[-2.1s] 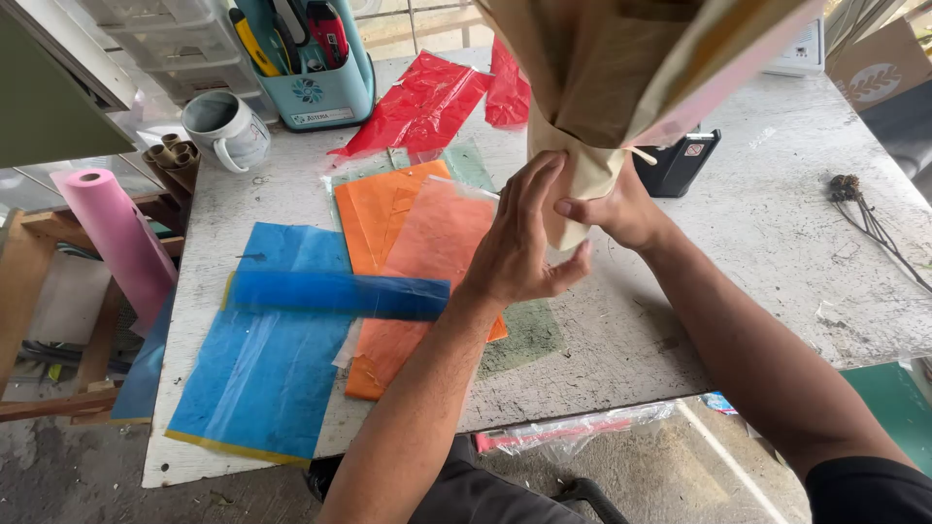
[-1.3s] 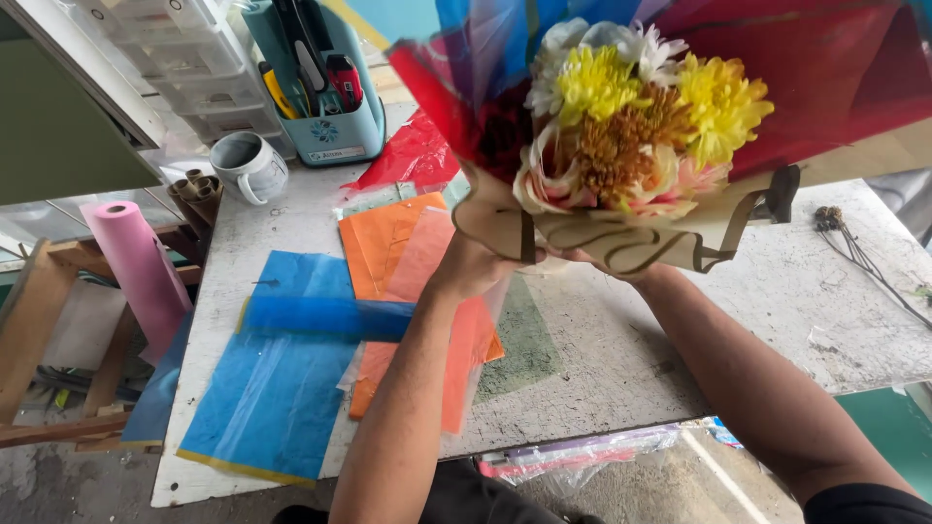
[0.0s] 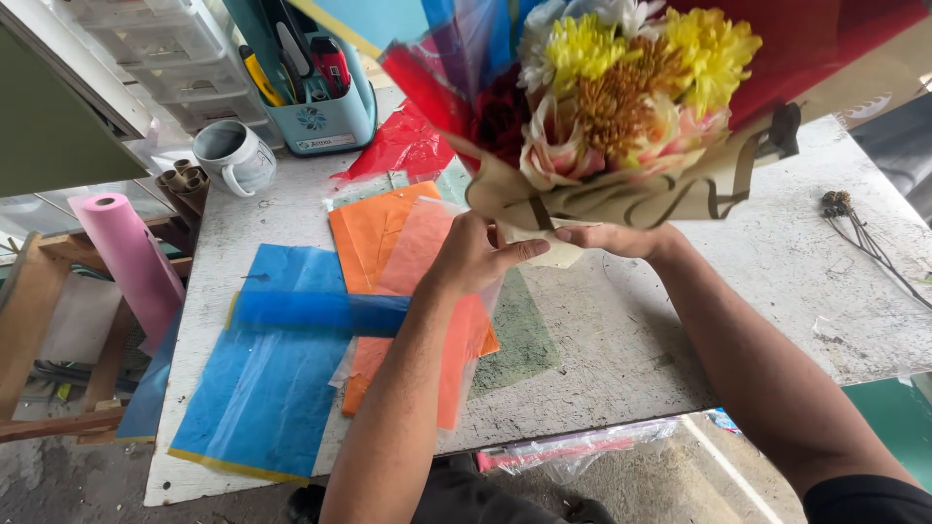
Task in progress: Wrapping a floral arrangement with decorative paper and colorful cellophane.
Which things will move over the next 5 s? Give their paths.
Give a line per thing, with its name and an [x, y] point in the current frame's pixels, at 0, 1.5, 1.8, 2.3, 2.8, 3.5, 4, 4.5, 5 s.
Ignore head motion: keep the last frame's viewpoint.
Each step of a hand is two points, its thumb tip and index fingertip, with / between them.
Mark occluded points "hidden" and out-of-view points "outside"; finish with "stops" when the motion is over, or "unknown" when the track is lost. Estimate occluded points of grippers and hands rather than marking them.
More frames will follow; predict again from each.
wrapped flower bouquet: [612, 124] [562, 251] [555, 253] [548, 257] [550, 260] [549, 264] [547, 256] stops
folded orange wrapping sheet: [367, 240] [367, 240] [367, 240] [367, 240] [367, 240] [367, 240] [367, 240] [367, 240] [355, 223]
translucent peach cellophane sheet: [418, 269] [418, 269] [418, 269] [418, 269] [418, 269] [418, 269] [418, 269] [418, 269] [412, 332]
left hand: [536, 250]/[521, 224] [378, 195]/[383, 191] [398, 186]/[373, 183] [380, 174]/[414, 208] [420, 200]/[417, 199] [414, 183]/[404, 187] [398, 188]/[390, 179] [312, 192]/[305, 192] [372, 221]/[347, 219]
right hand: [561, 240]/[555, 213] [602, 343]/[620, 356] [629, 230]/[631, 197] [517, 233]/[512, 198] [501, 231]/[498, 154] [491, 202]/[490, 187] [461, 171]/[493, 170] [449, 413]/[473, 376] [460, 415]/[466, 361]

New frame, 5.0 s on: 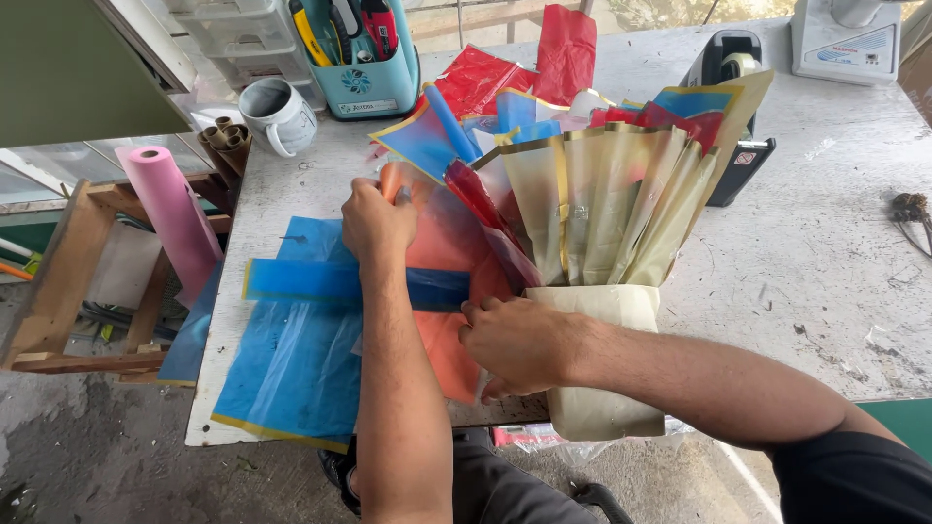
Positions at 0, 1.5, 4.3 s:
wrapped flower bouquet: [590, 236] [627, 211] [633, 170]
red cellophane sheet: [478, 83] [478, 83] [447, 59]
folded orange wrapping sheet: [400, 196] [409, 234] [381, 201]
translucent peach cellophane sheet: [444, 313] [473, 265] [473, 265]
left hand: [406, 194]/[380, 192] [434, 143]/[388, 155] [437, 141]/[423, 129]
right hand: [487, 400]/[496, 345] [536, 211]/[517, 184] [762, 377]/[679, 273]

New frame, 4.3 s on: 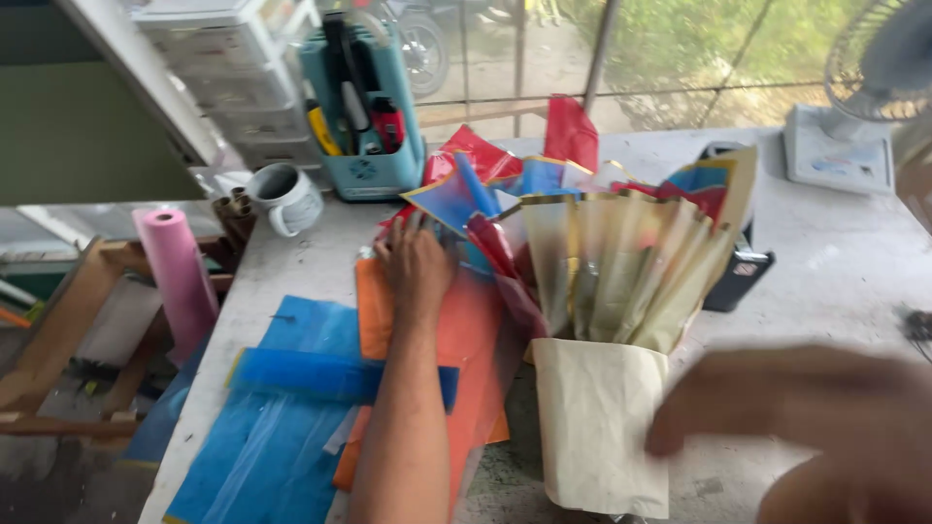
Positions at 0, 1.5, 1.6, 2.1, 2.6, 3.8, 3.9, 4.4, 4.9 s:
red cellophane sheet: [463, 157] [618, 195] [602, 196] [562, 256] [546, 276] [548, 275] [547, 275] [512, 309] [493, 325]
clear pale green cellophane sheet: [517, 437] [517, 437] [517, 437] [517, 437] [517, 437] [517, 437] [517, 437] [419, 246] [410, 254]
left hand: [449, 228]/[436, 216] [583, 313]/[596, 224] [581, 306]/[595, 223] [521, 249]/[517, 237] [498, 256]/[479, 249] [486, 256]/[450, 192] [476, 244]/[433, 190] [421, 267]/[408, 273] [410, 265]/[409, 287]
right hand: [770, 518]/[678, 398] [616, 265]/[622, 250] [615, 268]/[616, 261] [631, 282]/[623, 277] [612, 287]/[611, 279] [611, 284]/[607, 279] [609, 284]/[604, 279] [553, 334]/[547, 325] [536, 368]/[530, 348]

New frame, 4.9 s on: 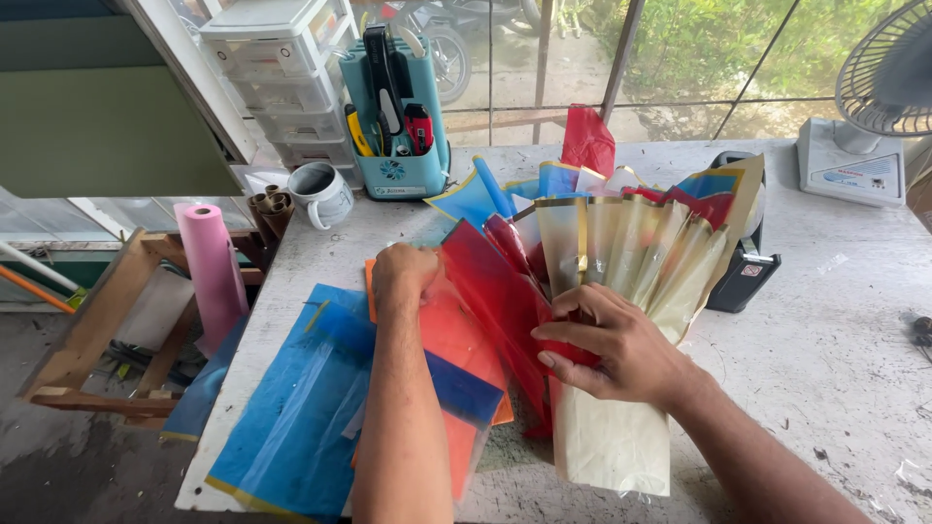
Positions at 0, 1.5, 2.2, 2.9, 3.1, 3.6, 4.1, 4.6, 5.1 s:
red cellophane sheet: [502, 309] [463, 338] [480, 336] [477, 325] [473, 326] [466, 336] [498, 382] stops
clear pale green cellophane sheet: [425, 245] [417, 248] [430, 226] [397, 195] [385, 176] [356, 106] [484, 236] [557, 319] [616, 311]
left hand: [425, 256]/[423, 278] [405, 287]/[366, 274] [405, 233]/[404, 239] [343, 185]/[347, 188] [320, 161]/[321, 155] [80, 43]/[74, 13] [143, 10]/[179, 1] [428, 201]/[432, 214] [530, 252]/[512, 208]
right hand: [543, 354]/[538, 335] [497, 489]/[484, 431] [506, 482]/[476, 413] [508, 479]/[487, 420] [502, 465]/[478, 409] [497, 458]/[473, 392] [630, 438]/[630, 238] [731, 300]/[598, 244] [654, 252]/[632, 255]

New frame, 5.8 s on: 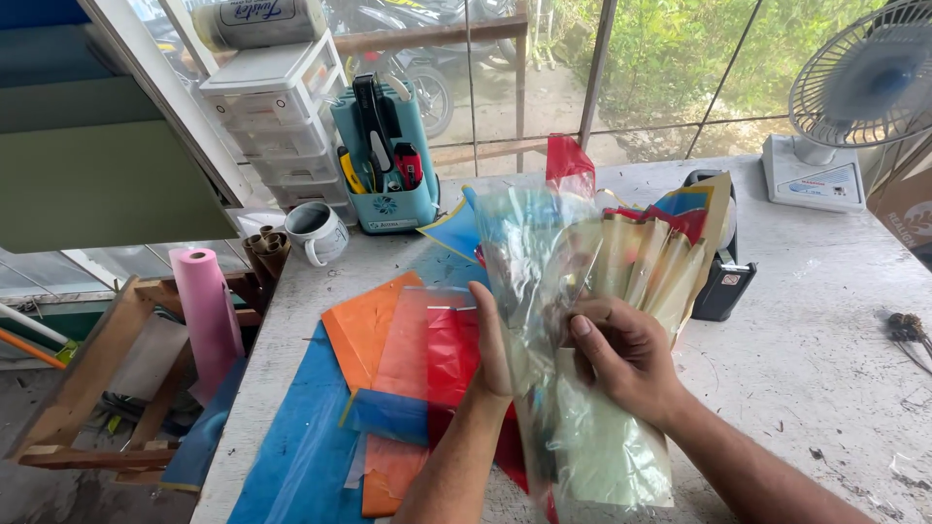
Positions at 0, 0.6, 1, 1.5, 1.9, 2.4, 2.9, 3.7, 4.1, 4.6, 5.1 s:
clear pale green cellophane sheet: [561, 327] [581, 327] [573, 324] [551, 312] [524, 286] [521, 299] [519, 298] [530, 298] [538, 304] [548, 318] [539, 310]
left hand: [482, 261]/[562, 240] [482, 288]/[566, 261] [542, 288]/[543, 273] [503, 260]/[493, 246] [458, 255]/[439, 240] [433, 251]/[431, 245] [420, 254]/[427, 252] [433, 259]/[413, 240] [442, 260]/[427, 239] [464, 263]/[445, 246] [475, 261]/[443, 261]
right hand: [579, 321]/[567, 322] [594, 300]/[590, 287] [588, 315]/[601, 245] [584, 319]/[595, 239] [573, 339]/[578, 246] [583, 343]/[565, 295] [578, 335]/[569, 308] [618, 332]/[608, 335] [620, 378]/[620, 373] [608, 360]/[580, 299] [592, 338]/[575, 310]

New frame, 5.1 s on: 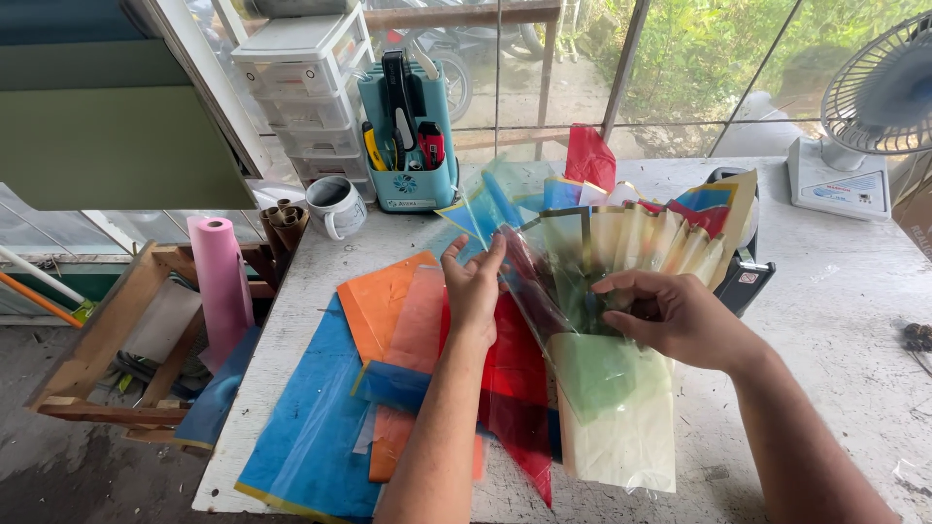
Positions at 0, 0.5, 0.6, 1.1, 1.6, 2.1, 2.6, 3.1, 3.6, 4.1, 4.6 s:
wrapped flower bouquet: [612, 284] [612, 284] [612, 284] [620, 283] [616, 282] [618, 272] [638, 202] [650, 193] [673, 192] [679, 198] [672, 222]
clear pale green cellophane sheet: [561, 291] [564, 290] [565, 289] [567, 281] [558, 276] [558, 267] [517, 215] [511, 214] [518, 213] [496, 205] [471, 157]
left hand: [498, 238]/[465, 238] [518, 248]/[504, 257] [526, 245]/[504, 256] [595, 258]/[517, 254] [631, 299]/[516, 256] [619, 297]/[512, 242] [622, 297]/[488, 210] [610, 289]/[468, 215] [599, 289]/[485, 216] [599, 297]/[517, 228] [599, 285]/[542, 228]
right hand: [614, 321]/[598, 293] [605, 310]/[597, 296] [601, 329]/[592, 288] [610, 333]/[601, 289] [674, 339]/[719, 371] [684, 356]/[661, 354] [692, 337]/[645, 269] [652, 319]/[638, 287] [659, 316]/[646, 285] [661, 318]/[643, 283] [640, 305]/[638, 279]

